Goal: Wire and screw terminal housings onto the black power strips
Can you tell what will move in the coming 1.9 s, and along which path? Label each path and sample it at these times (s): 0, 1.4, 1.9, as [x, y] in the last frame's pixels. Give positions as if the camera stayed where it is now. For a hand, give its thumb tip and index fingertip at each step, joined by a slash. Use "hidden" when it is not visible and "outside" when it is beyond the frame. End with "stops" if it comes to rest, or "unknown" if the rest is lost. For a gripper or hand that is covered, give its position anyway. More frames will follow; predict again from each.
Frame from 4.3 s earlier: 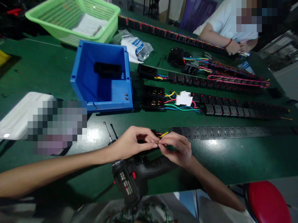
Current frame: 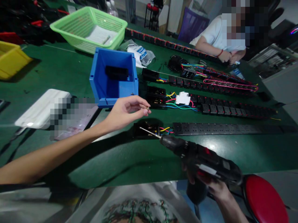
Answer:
small brass screw: [148, 108] [142, 134] [144, 134]
left hand: [148, 113]/[148, 107] [141, 137]/[145, 131] [140, 137]/[146, 133]

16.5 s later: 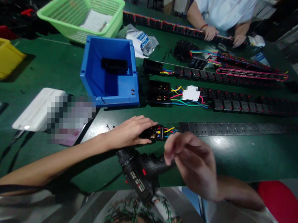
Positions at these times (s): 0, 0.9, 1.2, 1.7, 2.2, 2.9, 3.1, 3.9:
small brass screw: hidden hidden hidden hidden hidden hidden [154, 118] [151, 128]
left hand: [152, 142]/[159, 125] [151, 140]/[158, 125] [150, 141]/[154, 125] [150, 143]/[156, 126] [149, 144]/[155, 125] [149, 146]/[154, 126] [152, 137]/[152, 124] [150, 131]/[155, 129]
right hand: [175, 150]/[167, 153] [147, 158]/[141, 157] [156, 135]/[153, 135] [154, 124]/[147, 122] [149, 123]/[148, 124] [152, 121]/[149, 122] [156, 120]/[154, 118] [168, 135]/[164, 133]

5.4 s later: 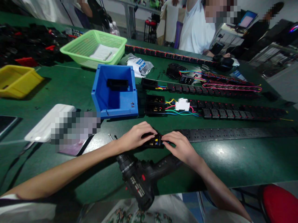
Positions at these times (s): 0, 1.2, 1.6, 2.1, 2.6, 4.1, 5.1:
black cordless drill: [138, 177] hidden [201, 165] [200, 162] stops
small brass screw: [155, 134] [151, 130] [151, 131] [153, 129] [153, 129] [153, 131] [153, 132]
left hand: [155, 136]/[158, 136] [150, 131]/[153, 129] [151, 133]/[153, 130] [150, 132]/[154, 129] [151, 130]/[155, 129] [151, 132]/[154, 131] [151, 134]/[156, 131]

